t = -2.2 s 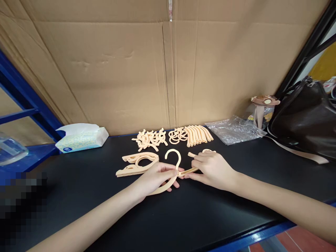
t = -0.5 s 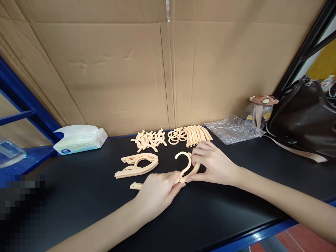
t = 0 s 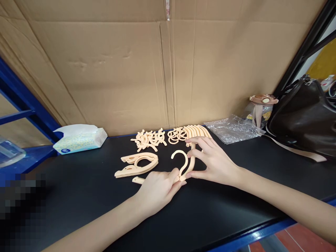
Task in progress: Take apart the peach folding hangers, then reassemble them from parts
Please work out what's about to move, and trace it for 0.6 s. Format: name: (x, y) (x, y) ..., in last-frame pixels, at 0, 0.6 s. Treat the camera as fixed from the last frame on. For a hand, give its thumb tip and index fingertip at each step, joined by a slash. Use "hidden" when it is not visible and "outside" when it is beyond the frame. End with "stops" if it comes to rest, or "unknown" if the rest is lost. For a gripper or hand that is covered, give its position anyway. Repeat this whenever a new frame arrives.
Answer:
right hand: (187, 175)/(189, 158) (185, 176)/(185, 169)

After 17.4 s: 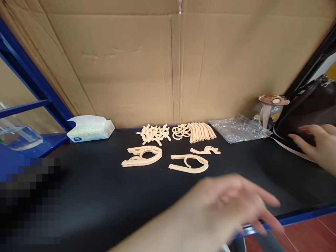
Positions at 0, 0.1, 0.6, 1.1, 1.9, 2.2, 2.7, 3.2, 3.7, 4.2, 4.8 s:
peach folding hanger with hook and two arms: (191, 164) (191, 164) (191, 164) (194, 158) (193, 159) (192, 160) (194, 161) (197, 162) (195, 160) (204, 160) (202, 160)
peach hanger end piece with clip: (206, 150) (206, 150) (206, 150) (204, 149) (203, 150) (205, 146) (209, 140) (195, 151) (198, 169) (193, 156) (186, 160)
left hand: (259, 197)/(282, 210) (218, 154)/(227, 163) (177, 155)/(178, 156) (184, 170)/(183, 166) (186, 176)/(186, 170) (178, 163)/(180, 163) (179, 166)/(184, 163) (190, 170)/(190, 165) (191, 171)/(193, 164) (182, 159)/(191, 152) (186, 163)/(189, 156)
right hand: (294, 136)/(305, 129) (275, 135)/(282, 130) (206, 137)/(206, 136) (204, 152)/(200, 152) (202, 152)/(201, 152) (204, 146)/(205, 150) (208, 141)/(205, 140) (199, 153)/(199, 150) (196, 168)/(196, 157) (200, 175)/(198, 168) (199, 173)/(203, 176)

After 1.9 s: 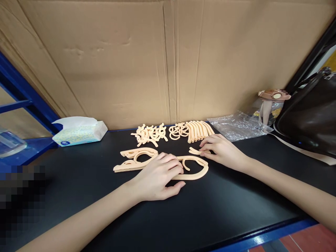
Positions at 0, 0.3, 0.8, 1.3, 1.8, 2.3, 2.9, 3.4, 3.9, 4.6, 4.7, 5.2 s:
peach folding hanger with hook and two arms: (191, 168) (189, 169) (192, 170) (195, 173) (192, 171) (204, 169) (201, 167) (200, 162) (200, 158) stops
peach hanger end piece with clip: (203, 152) (204, 147) (208, 142) (193, 155) (197, 176) (191, 160) (184, 166) (185, 170) (182, 169) (180, 170) (180, 171) (176, 177)
left hand: (184, 182)/(184, 176) (174, 168)/(178, 167) (176, 171)/(182, 167) (188, 176)/(188, 170) (190, 177)/(191, 169) (179, 165)/(189, 156) (184, 169)/(186, 160) (183, 170)/(186, 169) (179, 167)/(180, 171) (181, 172)/(176, 180) (181, 175)/(177, 182) (191, 180)/(173, 181)
right hand: (201, 153)/(200, 154) (203, 148)/(204, 151) (207, 142)/(204, 141) (197, 157)/(198, 153) (194, 174)/(195, 161) (200, 181)/(197, 173) (199, 178)/(203, 181) (199, 176)/(200, 178) (199, 170)/(197, 172) (198, 170)/(198, 169) (198, 171)/(198, 169) (199, 173)/(199, 174)

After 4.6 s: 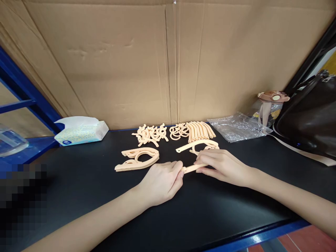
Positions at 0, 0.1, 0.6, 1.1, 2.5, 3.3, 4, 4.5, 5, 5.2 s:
peach hanger end piece with clip: (181, 169) (181, 170) (178, 176) (179, 175) (179, 177) (179, 178) (180, 179) hidden hidden hidden
left hand: (182, 171)/(177, 179) (182, 174)/(178, 181) (192, 179)/(175, 180) (192, 179)/(175, 180) (188, 180)/(174, 182) (187, 179)/(173, 182) (186, 179)/(176, 178) (186, 178)/(177, 180) (182, 171)/(179, 177) (181, 171)/(179, 177)
right hand: (199, 169)/(199, 168) (199, 170)/(199, 169) (200, 172)/(200, 173) (200, 174)/(200, 173) (198, 175)/(198, 174) (199, 176)/(199, 176) (199, 176)/(200, 176) (200, 174)/(201, 176) (199, 173)/(196, 173) (199, 174)/(195, 173)

